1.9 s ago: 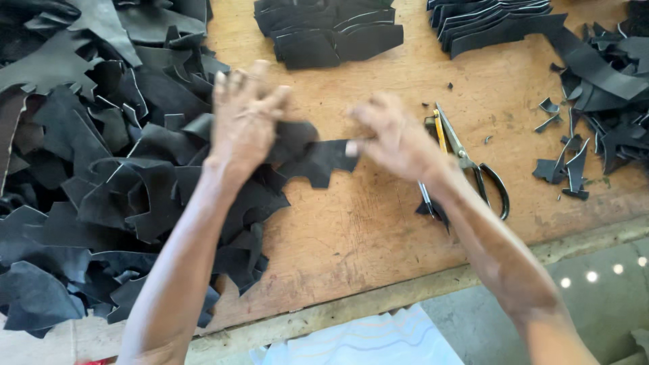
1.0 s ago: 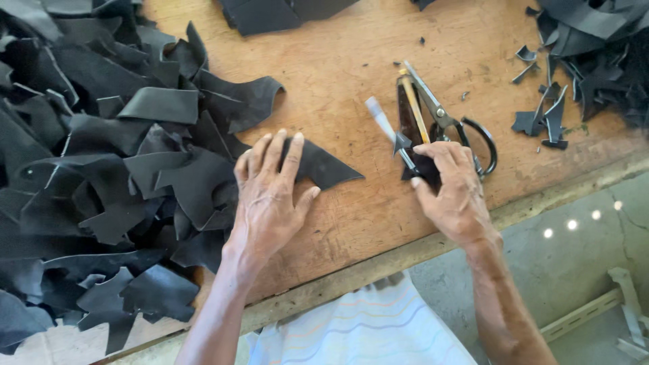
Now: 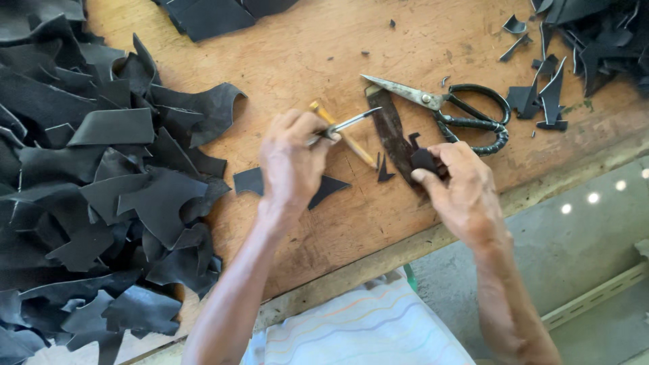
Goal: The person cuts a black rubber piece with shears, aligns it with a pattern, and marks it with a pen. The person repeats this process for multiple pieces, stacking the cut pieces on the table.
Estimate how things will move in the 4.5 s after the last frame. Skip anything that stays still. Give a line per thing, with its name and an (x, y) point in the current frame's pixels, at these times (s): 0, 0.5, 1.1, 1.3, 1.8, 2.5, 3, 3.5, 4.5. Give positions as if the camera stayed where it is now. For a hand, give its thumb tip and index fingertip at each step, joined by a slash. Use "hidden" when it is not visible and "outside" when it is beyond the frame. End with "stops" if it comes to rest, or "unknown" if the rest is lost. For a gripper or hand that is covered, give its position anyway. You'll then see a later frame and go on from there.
black rubber piece: (294, 186) (294, 186) (294, 186) (294, 186) (294, 186) (294, 197) (278, 209) (285, 215) (297, 215)
reddish-brown pattern strip: (391, 132) (391, 132) (391, 132) (391, 132) (391, 132) (386, 152) (347, 186) (330, 191) (330, 190)
clear ballpoint pen: (340, 126) (309, 143) (269, 119) stops
yellow pencil: (345, 136) (323, 137) stops
small black rubber scraps: (426, 161) (384, 172) (382, 158) (396, 163) hidden hidden hidden hidden hidden
left hand: (331, 135)/(328, 126) (340, 162)/(351, 143) (324, 165)/(320, 145) (353, 183)/(346, 159) (333, 189)/(332, 173) (279, 214)/(246, 163) (278, 212)/(273, 177) (272, 211)/(267, 176) (274, 229)/(263, 208)
right hand: (418, 174)/(428, 151) (381, 184)/(375, 160) (384, 164)/(392, 159) (377, 169)/(381, 160) (504, 80)/(544, 53) (434, 154)/(418, 141) (388, 196)/(382, 164) (373, 209)/(366, 172) (375, 207)/(377, 163)

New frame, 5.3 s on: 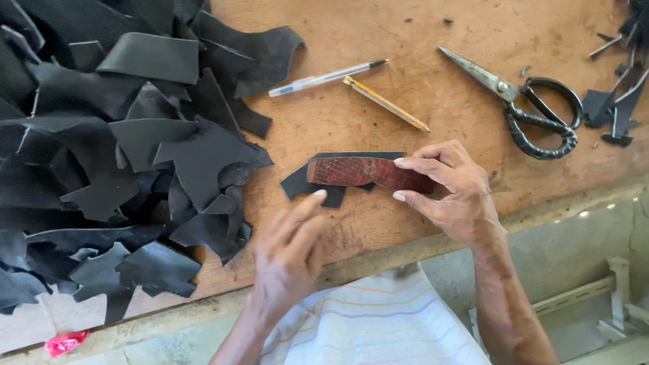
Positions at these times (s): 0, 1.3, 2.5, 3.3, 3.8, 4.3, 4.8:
black rubber piece: (322, 190) (327, 191) (304, 180) (305, 182) (303, 182) (331, 192) (330, 192)
left hand: (315, 228)/(320, 217) (291, 209)/(286, 183) (324, 232)/(339, 179) (324, 236)/(340, 182) (325, 231)/(336, 182) (296, 215)/(283, 160) (294, 220)/(271, 160)

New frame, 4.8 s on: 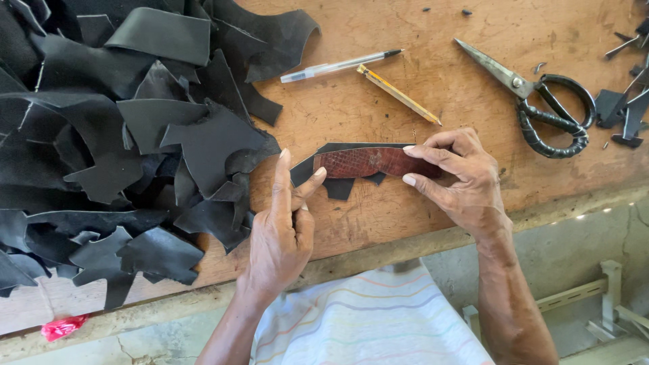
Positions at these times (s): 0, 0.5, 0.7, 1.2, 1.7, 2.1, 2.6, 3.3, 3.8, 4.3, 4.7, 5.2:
black rubber piece: (335, 184) (341, 184) (354, 179) (365, 175) (341, 176) (356, 171) (365, 153) (326, 136) (348, 129) (395, 95) (365, 94) (319, 23)
reddish-brown pattern strip: (376, 161) (377, 162) (385, 159) (397, 157) (392, 165) (398, 163) (398, 204) (386, 217) stops
black-handled shears: (526, 90) (526, 90) (526, 90) (526, 90) (526, 90) (526, 90) (526, 90) (510, 89) (456, 181) (504, 154) (479, 76) (395, 210)
left hand: (297, 211)/(276, 150) (325, 176)/(330, 147) (356, 167)/(338, 153) (347, 167)/(356, 151) (338, 162)/(352, 145) (352, 158)/(356, 140) (355, 159)/(357, 132) (349, 115)/(355, 94) (370, 99)/(379, 81) (392, 153)/(405, 154) (370, 154)/(372, 115) (361, 100)/(310, 15)
right hand: (407, 180)/(409, 149) (405, 179)/(409, 148) (402, 181)/(406, 148) (402, 189)/(425, 146) (411, 147)/(384, 132) (410, 159)/(425, 117) (417, 214)/(413, 185) (525, 121)/(539, 93) (424, 213)/(420, 189) (426, 177)/(427, 141) (404, 126)/(418, 93) (366, 236)/(366, 212)

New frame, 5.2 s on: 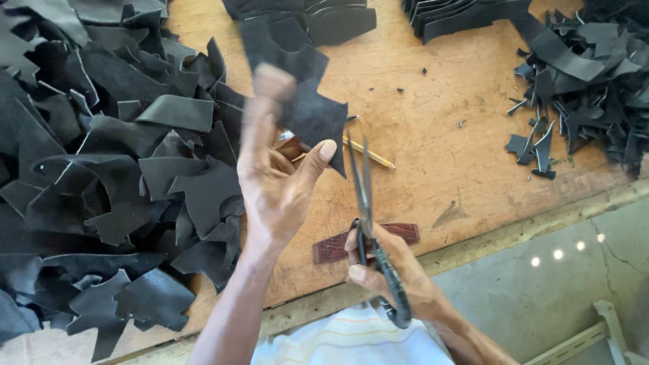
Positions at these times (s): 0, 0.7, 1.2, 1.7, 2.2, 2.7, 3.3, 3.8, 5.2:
black rubber piece: (296, 96) (294, 107) (369, 183) (354, 193) (321, 186) (327, 188) (331, 193) (334, 191) (344, 210)
black-handled shears: (367, 228) (376, 224) (427, 168) (423, 172) (379, 243) (376, 239) stops
left hand: (332, 148)/(289, 92) (336, 162)/(289, 93) (342, 211)/(338, 154) (345, 205)/(356, 175) (334, 156)/(341, 144) (342, 155)/(348, 150) (346, 161)/(350, 156) (349, 160)/(352, 159) (368, 168)/(370, 170)
right hand: (351, 272)/(350, 252) (362, 262)/(354, 243) (376, 225)/(370, 218) (367, 211)/(380, 193) (366, 278)/(374, 268) (364, 275)/(376, 268) (362, 270)/(376, 268) (364, 266)/(381, 273) (358, 253)/(369, 263)

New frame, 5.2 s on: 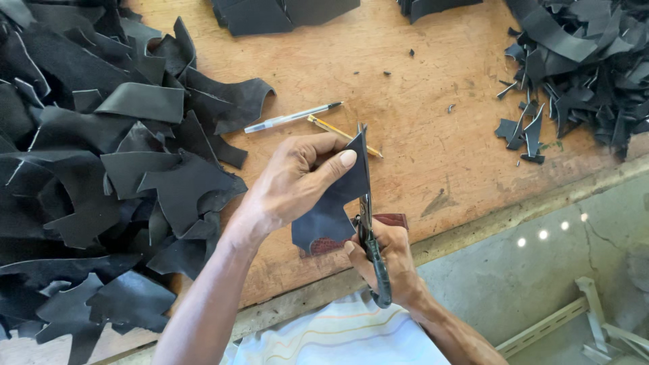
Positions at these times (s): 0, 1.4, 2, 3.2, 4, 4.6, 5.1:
black rubber piece: (331, 201) (281, 189) (307, 194) (301, 230) (309, 217) (333, 219) (310, 202)
reddish-brown pattern strip: (357, 231) (328, 237) (345, 206) (325, 192) (342, 185) (365, 169) (373, 169)
black-handled shears: (368, 228) (437, 107) stops
left hand: (354, 158)/(356, 159) (449, 212)/(478, 174) (293, 235)/(280, 169) (274, 254)/(277, 223) (286, 254)/(299, 213) (319, 233)/(305, 215) (310, 193)/(298, 199)
right hand: (347, 243)/(359, 253) (363, 256)/(354, 230) (369, 227)/(365, 191) (365, 214)/(355, 178) (386, 206)/(380, 173) (407, 196)/(415, 165) (422, 197)/(432, 161)

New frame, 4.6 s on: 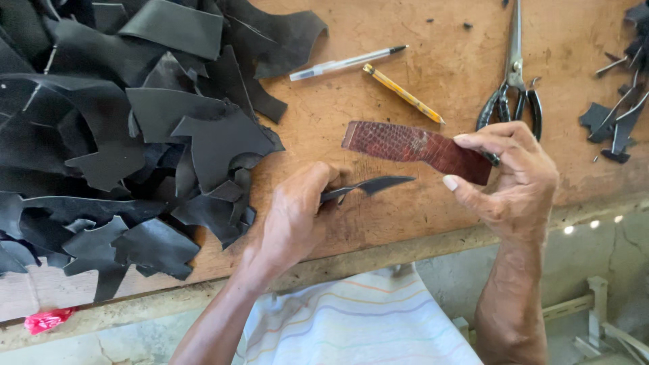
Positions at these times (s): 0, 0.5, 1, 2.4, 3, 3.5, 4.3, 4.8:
black rubber piece: (360, 188) (339, 166) (335, 172) (329, 193) (303, 177) stops
reddish-brown pattern strip: (418, 146) (433, 150) (389, 173) (371, 177) stops
left hand: (345, 201)/(334, 180) (343, 159)/(329, 162) (325, 183)/(314, 168) (310, 217)/(310, 184) (351, 229)/(339, 186) (322, 227)/(322, 183) (314, 235)/(328, 190) (308, 228)/(323, 179)
right hand: (448, 176)/(465, 143) (467, 181)/(488, 143) (418, 197)/(427, 164) (400, 202)/(405, 170) stops

